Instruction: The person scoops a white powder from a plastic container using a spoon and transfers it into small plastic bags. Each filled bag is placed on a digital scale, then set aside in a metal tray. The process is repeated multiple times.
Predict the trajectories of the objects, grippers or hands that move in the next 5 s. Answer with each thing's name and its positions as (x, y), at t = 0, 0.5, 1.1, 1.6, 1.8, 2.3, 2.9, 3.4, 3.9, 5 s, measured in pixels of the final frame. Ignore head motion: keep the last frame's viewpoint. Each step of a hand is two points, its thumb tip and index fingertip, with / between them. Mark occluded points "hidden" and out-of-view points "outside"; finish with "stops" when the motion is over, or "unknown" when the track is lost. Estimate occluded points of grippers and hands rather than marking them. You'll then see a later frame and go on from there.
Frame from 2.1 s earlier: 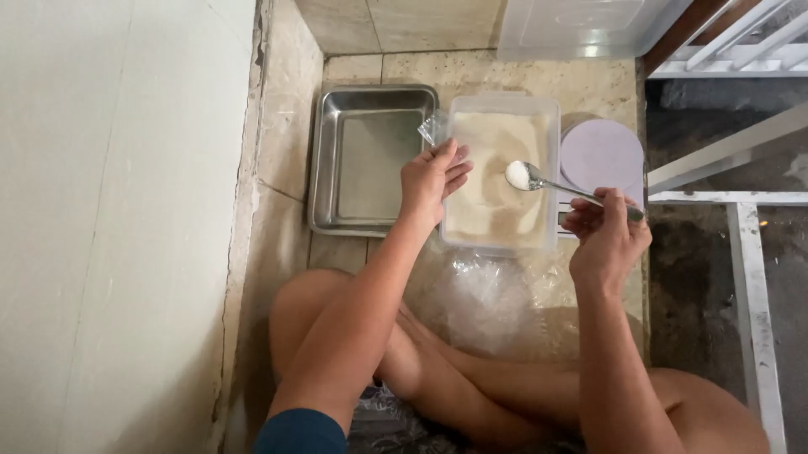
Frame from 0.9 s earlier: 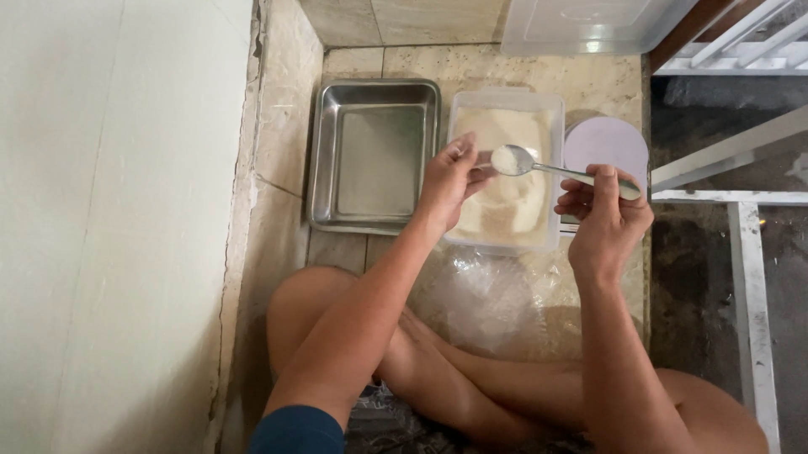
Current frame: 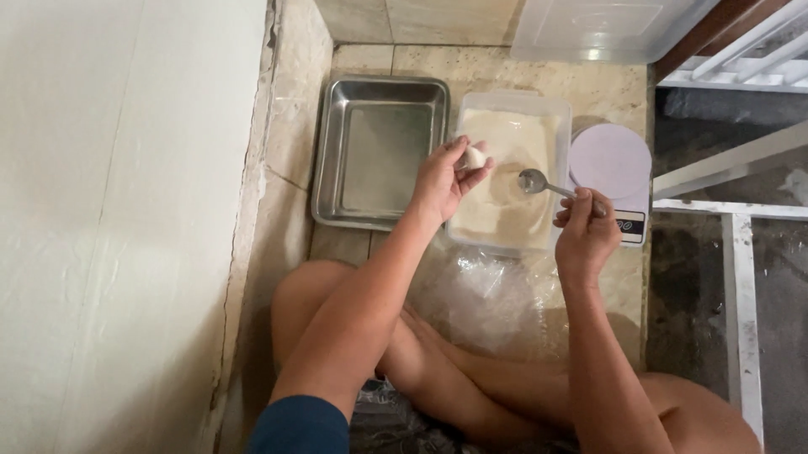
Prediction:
metal spoon: (564, 192) (584, 193) (592, 158) (604, 161) (562, 188) (596, 183) (581, 157) (552, 193) (606, 164) (534, 208)
small clear plastic bag: (481, 151) (481, 151) (486, 151) (487, 151) (485, 150) (484, 150) (485, 151) (485, 152) (486, 152) (516, 179)
left hand: (465, 136)/(467, 141) (462, 136)/(464, 142) (468, 137)/(471, 140) (468, 135)/(472, 140) (465, 136)/(469, 140) (463, 138)/(470, 141) (462, 136)/(467, 140) (463, 138)/(466, 142) (461, 139)/(469, 140) (505, 159)/(509, 160)
right hand: (590, 193)/(578, 195) (627, 196)/(615, 198) (638, 153)/(612, 159) (655, 168)/(630, 167) (590, 185)/(577, 191) (637, 183)/(622, 182) (626, 163)/(607, 163) (578, 188)/(568, 194) (652, 166)/(627, 170) (549, 170)/(546, 173)

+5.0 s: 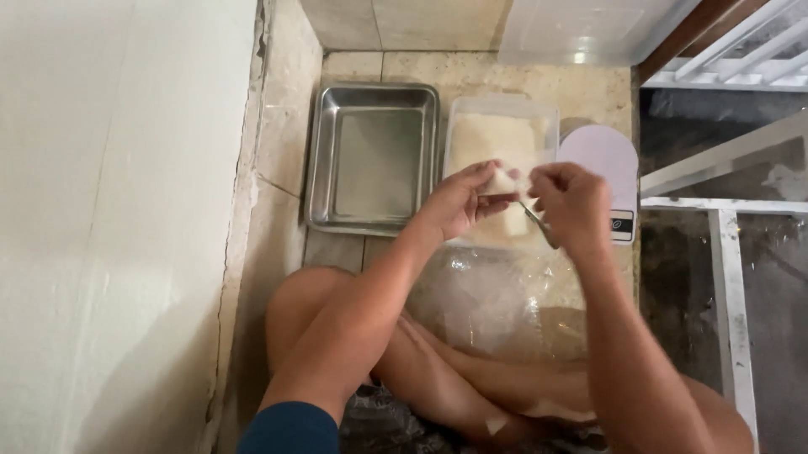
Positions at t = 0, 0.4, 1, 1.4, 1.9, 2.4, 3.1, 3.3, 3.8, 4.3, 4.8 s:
small clear plastic bag: (506, 182) (601, 153) (604, 165) (604, 165) (604, 165) (602, 169) (494, 115) (422, 109) (422, 107) (426, 115) (426, 115)
left hand: (495, 162)/(499, 163) (494, 171)/(491, 167) (487, 172)/(484, 163) (490, 174)/(489, 165) (489, 174)/(489, 166) (493, 172)/(492, 162) (511, 226)/(508, 219) (501, 226)/(494, 218) (487, 239)/(485, 234) (468, 202)/(467, 191) (523, 243)/(513, 221)
right hand: (538, 173)/(535, 175) (629, 143)/(620, 148) (561, 331)/(557, 330) (540, 343)/(547, 352) (582, 313)/(577, 306) (623, 181)/(631, 196) (524, 106)/(528, 107) (439, 99)/(439, 101) (432, 100)/(442, 84) (499, 231)/(498, 216) (526, 304)/(529, 295)

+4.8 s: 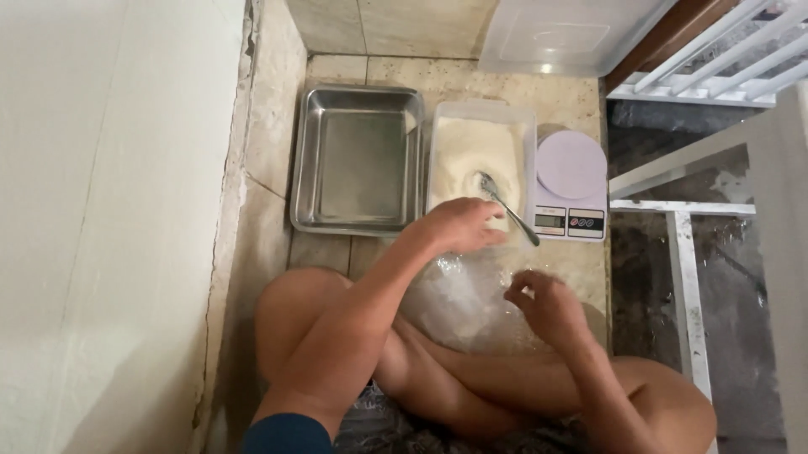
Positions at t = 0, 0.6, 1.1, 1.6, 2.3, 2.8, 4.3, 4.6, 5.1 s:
metal spoon: (508, 209) (508, 209) (510, 208) (514, 185) (548, 193) (562, 181) (546, 172) (559, 174) (543, 167)
small clear plastic bag: (508, 293) (529, 211) (446, 127) (441, 130) (435, 138) (451, 140) (454, 137) (449, 139) (459, 139)
left hand: (510, 237)/(499, 218) (525, 205)/(524, 203) (461, 135)/(465, 136) (446, 129)/(449, 127) (439, 133)/(444, 137) (443, 136)/(445, 140) (448, 126)/(452, 132) (444, 125)/(448, 132) (457, 129)/(460, 132)
right hand: (511, 297)/(514, 289) (540, 215)/(539, 203) (525, 235)/(539, 225) (527, 179)/(519, 179) (583, 197)/(575, 195) (604, 185)/(594, 182) (588, 178)/(576, 175) (601, 180)/(590, 176) (584, 172)/(572, 169)

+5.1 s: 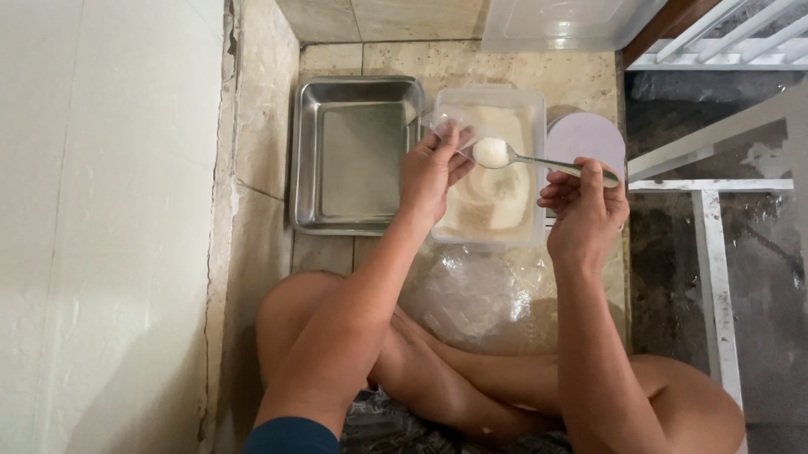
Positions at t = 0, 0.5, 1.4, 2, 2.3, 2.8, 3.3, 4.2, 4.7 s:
metal spoon: (547, 161) (555, 149) (583, 136) (579, 193) (595, 163) (556, 159) (531, 211) (517, 213) (517, 213)
small clear plastic bag: (454, 134) (479, 152) (467, 137) (475, 139) (477, 140) (479, 141) (467, 146) (583, 145) (590, 163)
left hand: (452, 124)/(456, 126) (461, 134)/(472, 133) (446, 132)/(454, 143) (470, 142)/(469, 139) (473, 144)/(472, 140) (477, 146)/(480, 142) (458, 134)/(476, 145) (484, 167)/(485, 156) (483, 177)/(484, 174)
right hand: (592, 166)/(578, 163) (609, 139)/(588, 143) (645, 138)/(624, 141) (635, 206)/(620, 201) (661, 176)/(644, 171) (607, 160)/(590, 160) (559, 216)/(556, 219) (604, 134)/(599, 146) (588, 263)/(591, 278)

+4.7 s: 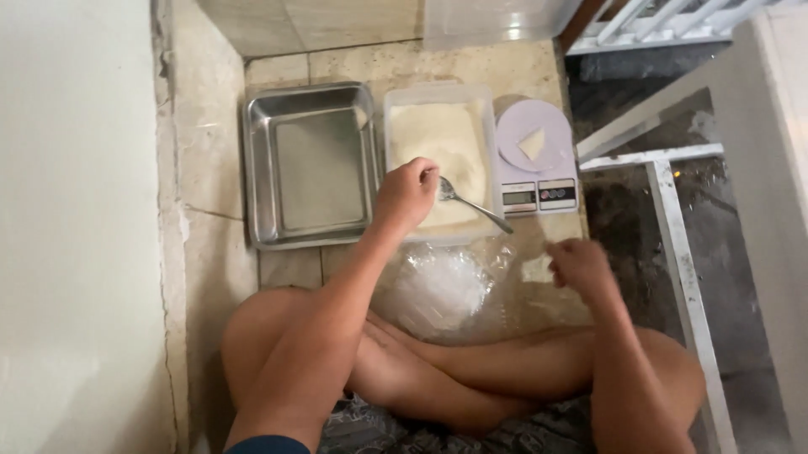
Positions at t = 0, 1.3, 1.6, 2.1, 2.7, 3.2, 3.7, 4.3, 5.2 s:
small clear plastic bag: (535, 148) (541, 148) (536, 143) (454, 167) (417, 143) (410, 137) (412, 135) (411, 141) (498, 120)
left hand: (436, 173)/(437, 169) (439, 171)/(441, 167) (446, 175)/(448, 171) (447, 155)/(457, 149) (407, 145)/(406, 125) (398, 137)/(395, 121) (408, 130)/(400, 114) (410, 144)/(400, 130) (414, 156)/(406, 137)
right hand: (550, 245)/(555, 258) (579, 165)/(585, 176) (560, 153)/(561, 156) (496, 151)/(493, 146) (504, 172)/(505, 174) (484, 180)/(486, 178) (436, 146)/(435, 149) (436, 146)/(431, 155) (519, 100)/(517, 107)

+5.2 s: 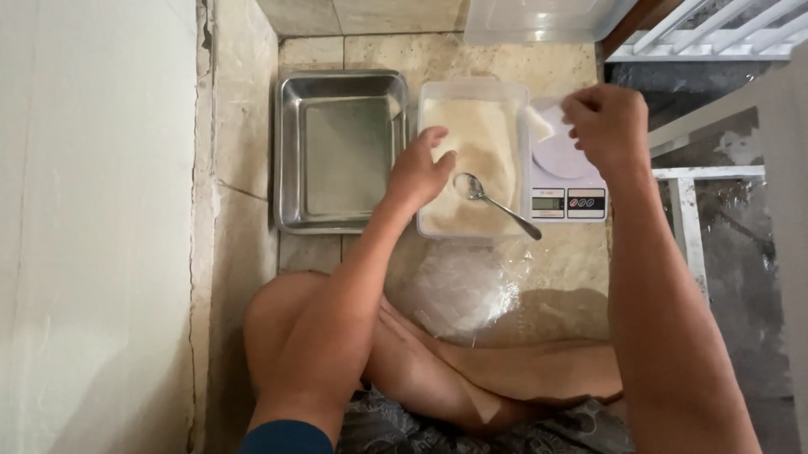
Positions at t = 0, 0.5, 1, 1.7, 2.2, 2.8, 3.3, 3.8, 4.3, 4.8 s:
small clear plastic bag: (547, 122) (584, 156) (582, 149) (582, 149) (584, 149) (380, 103) (390, 99) (396, 106) stops
small clear plastic bag: hidden hidden hidden hidden hidden hidden hidden hidden (470, 290) (497, 258)
left hand: (453, 151)/(445, 131) (460, 160)/(456, 144) (470, 172)/(465, 157) (469, 177)/(469, 160) (473, 200)/(474, 183) (473, 215)/(473, 218) (468, 220)/(469, 223) (464, 198)/(464, 197) (484, 215)/(481, 202) (486, 285)/(487, 270)
right hand: (569, 104)/(565, 110) (612, 170)/(605, 189) (660, 245)/(645, 259) (648, 184)/(635, 193) (624, 151)/(634, 151) (401, 76)/(402, 80) (399, 78)/(405, 79) (471, 74)/(471, 101) (477, 293)/(479, 288) (528, 258)/(516, 255)

